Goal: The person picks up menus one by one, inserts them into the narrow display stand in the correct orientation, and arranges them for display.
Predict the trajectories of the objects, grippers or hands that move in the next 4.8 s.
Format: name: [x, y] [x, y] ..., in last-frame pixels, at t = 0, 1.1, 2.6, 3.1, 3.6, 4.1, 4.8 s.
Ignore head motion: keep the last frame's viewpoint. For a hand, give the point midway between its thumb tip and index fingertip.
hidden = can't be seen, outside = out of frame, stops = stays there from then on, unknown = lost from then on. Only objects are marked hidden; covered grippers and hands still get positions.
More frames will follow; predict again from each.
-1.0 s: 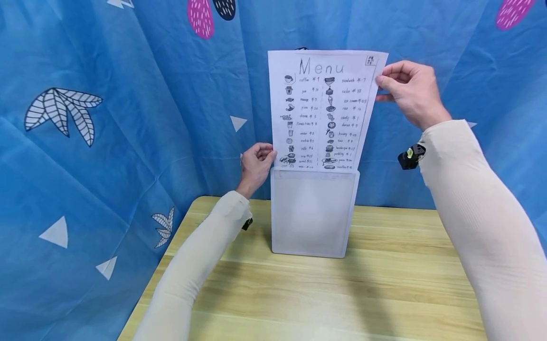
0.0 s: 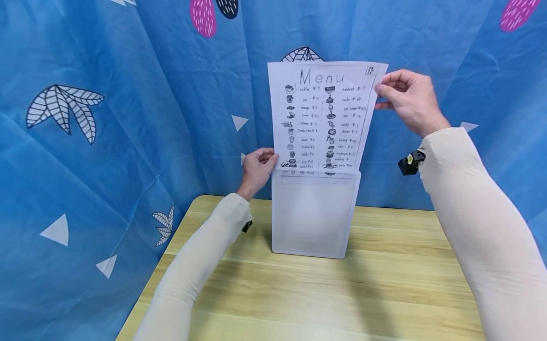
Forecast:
white paper menu sheet: [320, 127] [319, 136] [319, 149] [318, 153] [319, 158] [319, 159] [319, 163]
left hand: [274, 153] [271, 125] [267, 100] [269, 107] [270, 112] [271, 105] [271, 110]
right hand: [371, 87] [369, 96] [371, 96] [369, 101] [369, 109] stops

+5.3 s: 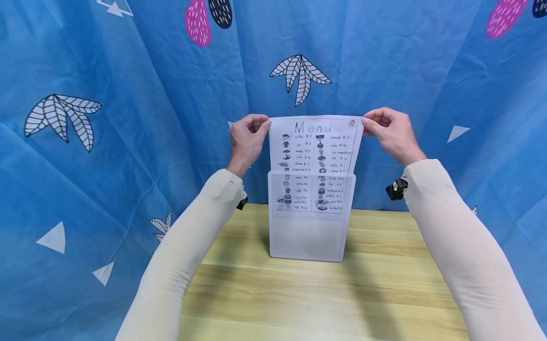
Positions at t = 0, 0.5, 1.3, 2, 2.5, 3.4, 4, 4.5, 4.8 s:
white paper menu sheet: [313, 170] [312, 174] [312, 178] [312, 181] [312, 184] [312, 188] [311, 192] stops
left hand: [266, 119] [265, 124] [265, 129] [266, 132] [265, 136] [267, 140] [268, 143] stops
right hand: [359, 121] [358, 123] [357, 129] [358, 132] [356, 135] [357, 142] [355, 146] stops

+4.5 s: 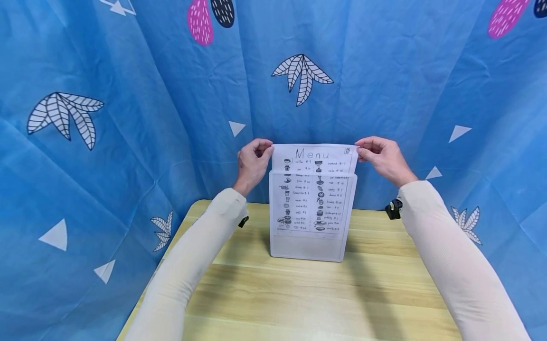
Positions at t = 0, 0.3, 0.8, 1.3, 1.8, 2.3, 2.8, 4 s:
white paper menu sheet: [311, 193] [311, 194] [311, 196] [311, 199] [311, 201] [311, 204] [311, 206] [310, 213]
left hand: [269, 145] [269, 146] [270, 149] [270, 153] [272, 154] [272, 157] [272, 160] [272, 170]
right hand: [354, 147] [353, 149] [353, 152] [353, 156] [353, 158] [352, 161] [352, 164] [349, 171]

